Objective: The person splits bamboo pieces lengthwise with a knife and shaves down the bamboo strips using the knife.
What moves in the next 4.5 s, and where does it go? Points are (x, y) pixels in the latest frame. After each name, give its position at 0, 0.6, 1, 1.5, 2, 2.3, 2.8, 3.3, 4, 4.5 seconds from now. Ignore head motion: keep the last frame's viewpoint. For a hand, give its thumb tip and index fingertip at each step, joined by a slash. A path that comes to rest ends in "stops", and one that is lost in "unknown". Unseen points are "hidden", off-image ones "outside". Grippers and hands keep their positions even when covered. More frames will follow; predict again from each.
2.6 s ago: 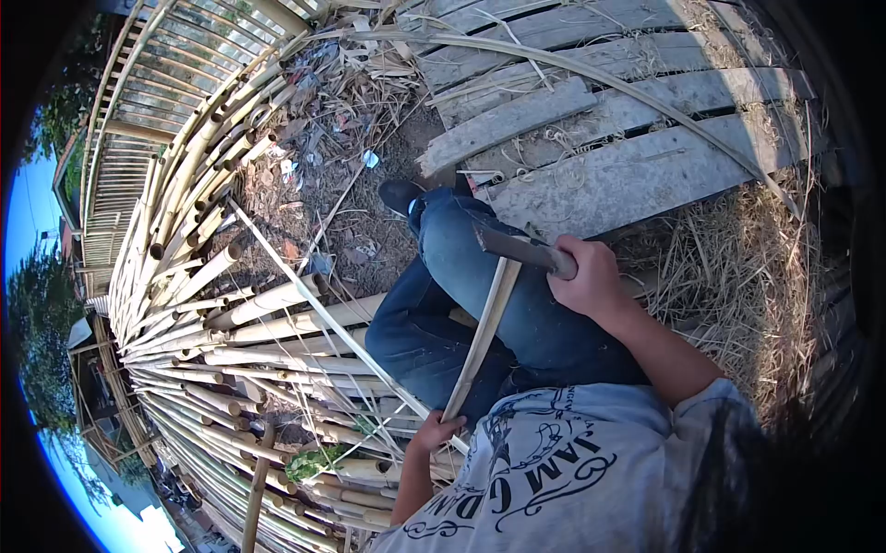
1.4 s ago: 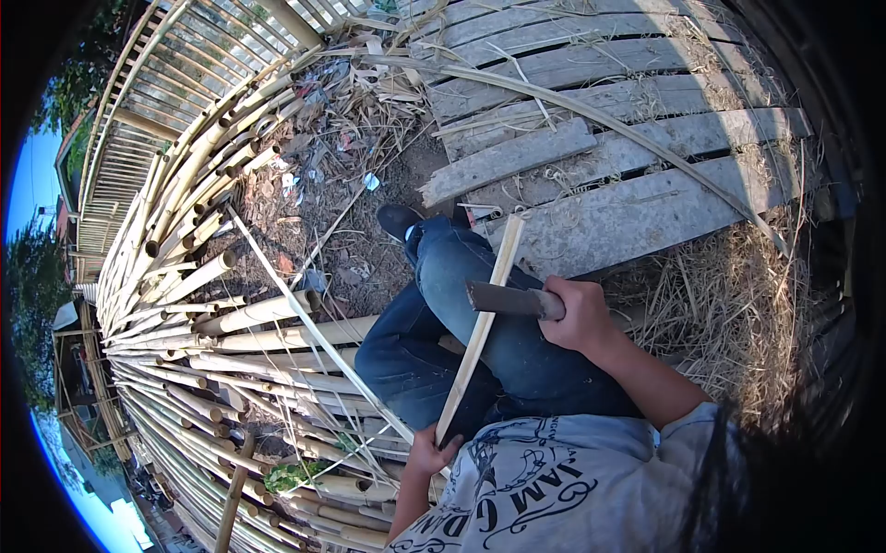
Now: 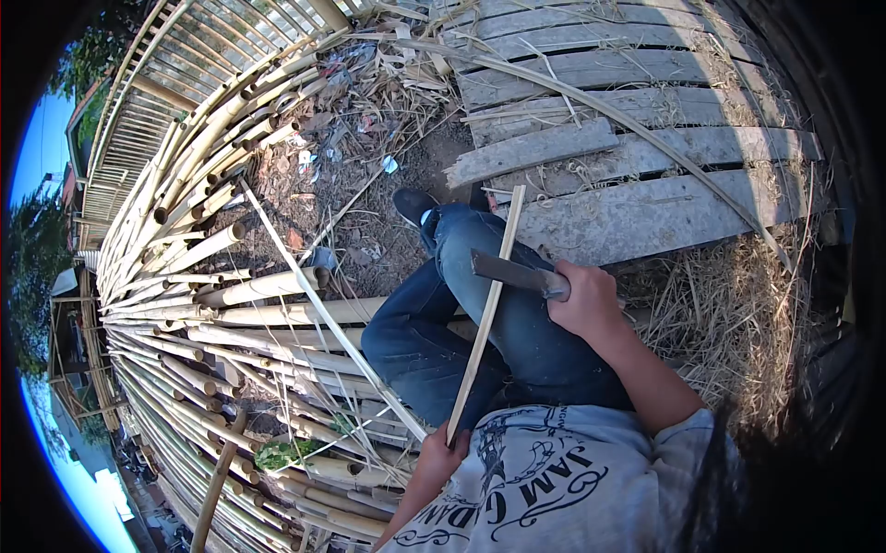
metal-handled knife: (529, 278) (536, 252) (573, 242) (568, 259) (582, 256) (619, 226) (596, 271) (597, 284) (644, 245) (635, 249)
short flat bamboo strip: (487, 317) (485, 358) (495, 332) (502, 293) (505, 286) (508, 288) (503, 291) (500, 302) (511, 295) (508, 298)
left hand: (470, 434)/(461, 428) (447, 451)/(442, 448) (455, 434)/(439, 431) (442, 378)/(419, 387) (465, 388)/(454, 401) (465, 386)/(455, 400) (458, 385)/(452, 395) stops
right hand: (558, 293)/(560, 282) (558, 283)/(561, 272) (574, 271)/(584, 258) (575, 286)/(580, 291) (590, 264)/(579, 286) (620, 244)/(593, 261) (601, 280)/(582, 299) (599, 300)/(586, 317) (636, 266)/(613, 279) (641, 258)/(616, 277)

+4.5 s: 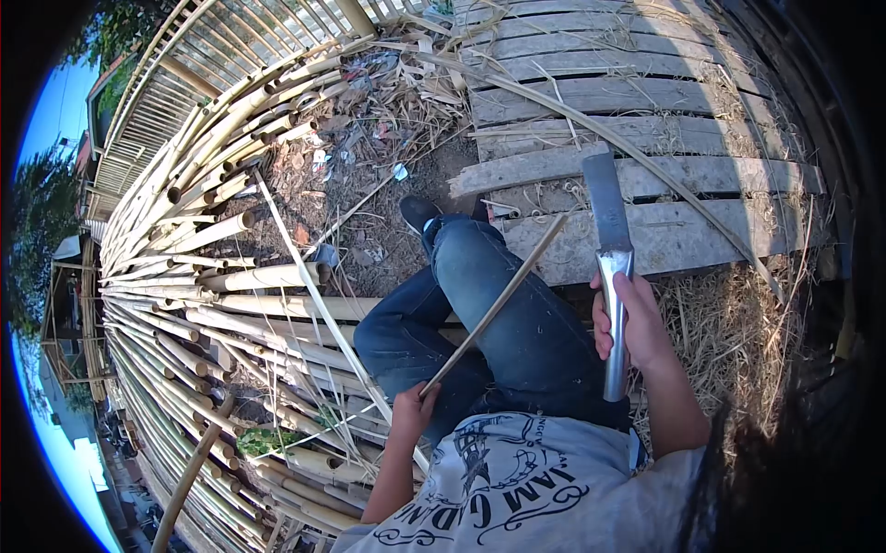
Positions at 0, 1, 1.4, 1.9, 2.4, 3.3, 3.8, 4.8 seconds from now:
metal-handled knife: (613, 263) (563, 300) (615, 256) (617, 254) (610, 254) (589, 268) (589, 265) (605, 250)
right hand: (618, 270)/(594, 288) (570, 311)/(557, 329) (624, 266)/(592, 278) (618, 265)/(590, 281) (623, 260)/(591, 275) (602, 265)/(574, 296) (597, 270)/(573, 295) (609, 254)/(581, 280)

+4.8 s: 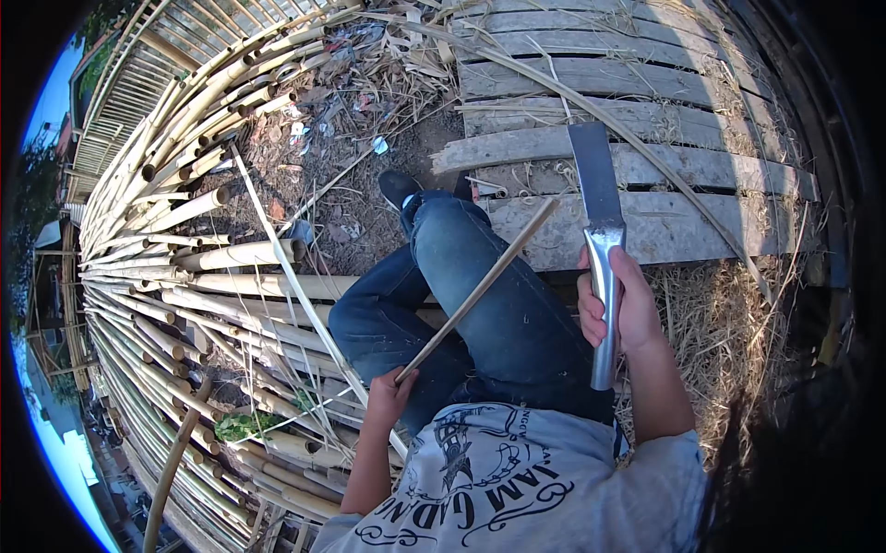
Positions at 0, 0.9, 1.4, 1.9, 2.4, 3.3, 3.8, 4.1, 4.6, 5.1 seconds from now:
metal-handled knife: (604, 241) (550, 272) (539, 285) (580, 246) (582, 250) (608, 282) (609, 278) (610, 275) (576, 293) (597, 266)
right hand: (609, 245)/(576, 271) (555, 280)/(538, 300) (543, 294)/(536, 312) (585, 247)/(567, 271) (593, 245)/(571, 279) (621, 279)/(594, 315) (621, 278)/(597, 309) (620, 275)/(597, 303) (583, 295)/(571, 320) (604, 269)/(583, 295)

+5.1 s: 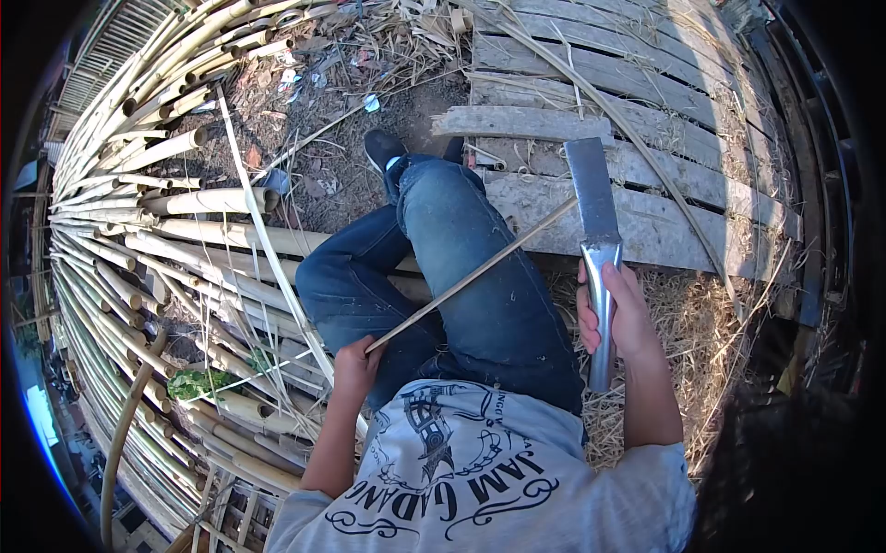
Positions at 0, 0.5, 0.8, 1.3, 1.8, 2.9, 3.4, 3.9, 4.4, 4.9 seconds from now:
metal-handled knife: (601, 252) (505, 311) (571, 241) (512, 276) (510, 268) (507, 224) (503, 218) (494, 255) (495, 267) (482, 273)
short flat bamboo strip: (473, 275) (469, 269) (476, 264) (498, 249) (478, 257) (473, 262) (464, 266) (461, 267) (486, 236) (473, 250)
left hand: (384, 343)/(374, 352) (385, 339)/(374, 350) (387, 340)/(377, 350) (416, 357)/(407, 360) (418, 380)/(415, 383) (416, 385)/(413, 395) (409, 391)/(406, 402) (402, 388)/(402, 406) (426, 343)/(427, 374) (422, 364)/(423, 386)
right hand: (610, 256)/(581, 279) (519, 331)/(496, 357) (559, 279)/(565, 276) (533, 290)/(539, 280) (529, 276)/(532, 265) (531, 243)/(535, 232) (533, 238)/(536, 225) (522, 263)/(525, 250) (485, 293)/(526, 283) (471, 296)/(517, 285)

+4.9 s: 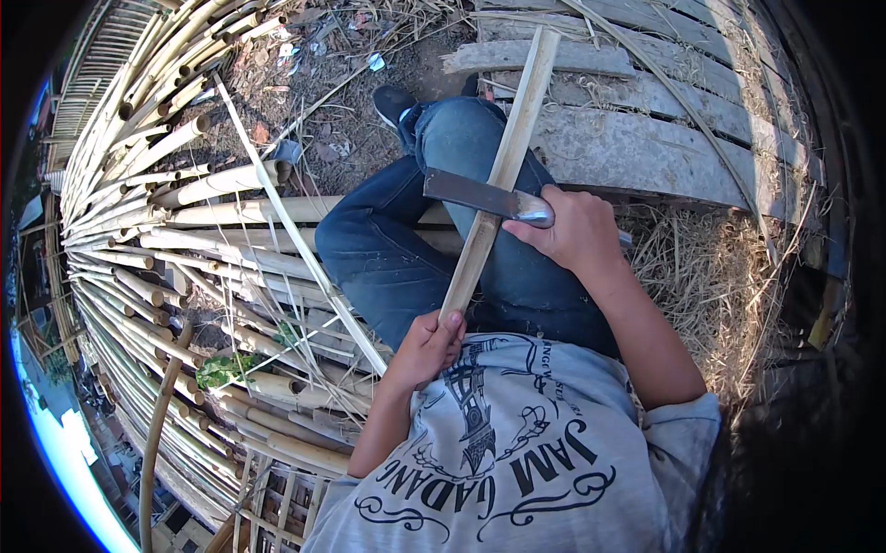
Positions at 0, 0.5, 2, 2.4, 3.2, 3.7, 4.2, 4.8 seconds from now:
metal-handled knife: (515, 205) (521, 186) (533, 210) (530, 208) (554, 203) (547, 208) (544, 208) (537, 213)
short flat bamboo strip: (503, 182) (475, 246) (500, 209) (472, 258) (440, 230) (522, 194) (522, 184) (489, 247)
left hand: (458, 311)/(460, 336) (432, 368)/(433, 388) (446, 332)/(441, 362) (417, 388)/(414, 410) (387, 372)/(392, 400) (463, 288)/(470, 320) (473, 305)/(456, 293) (430, 373)/(426, 363)
right hand: (505, 229)/(553, 217) (506, 207)/(553, 205) (519, 234)/(564, 219) (514, 234)/(561, 218) (539, 236)/(573, 223) (537, 235)/(569, 216) (530, 231)/(569, 216) (518, 240)/(561, 218)

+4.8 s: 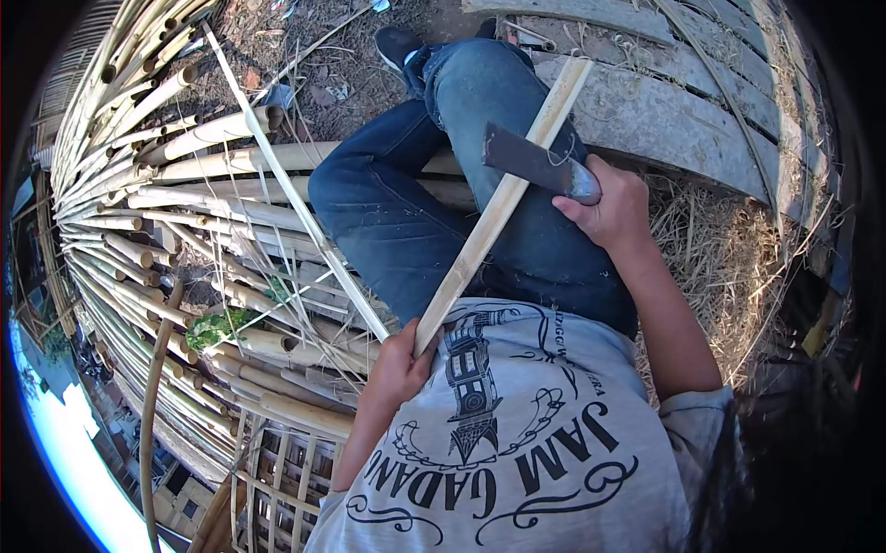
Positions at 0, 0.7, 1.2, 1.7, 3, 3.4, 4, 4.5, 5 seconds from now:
metal-handled knife: (565, 176) (584, 120) (585, 193) (575, 166) (567, 177) (561, 174) (566, 154) (580, 186) (572, 178)
short flat bamboo strip: (503, 206) (456, 270) (494, 166) (525, 173) (531, 151) (526, 153) (457, 266) (464, 180) (555, 153)
left hand: (432, 342)/(428, 330) (388, 391)/(386, 387) (429, 314)/(422, 310) (453, 301)/(446, 298) (454, 270)/(424, 271) (456, 280)/(430, 281) (396, 380)/(385, 375) (407, 312)/(394, 313) (469, 280)/(457, 285)
right hand: (543, 205)/(588, 183) (576, 144)/(597, 169) (570, 229)/(606, 204) (553, 194)/(592, 183) (556, 206)/(598, 196) (546, 200)/(592, 192) (545, 186)/(591, 187) (560, 215)/(599, 194) (557, 208)/(597, 190)

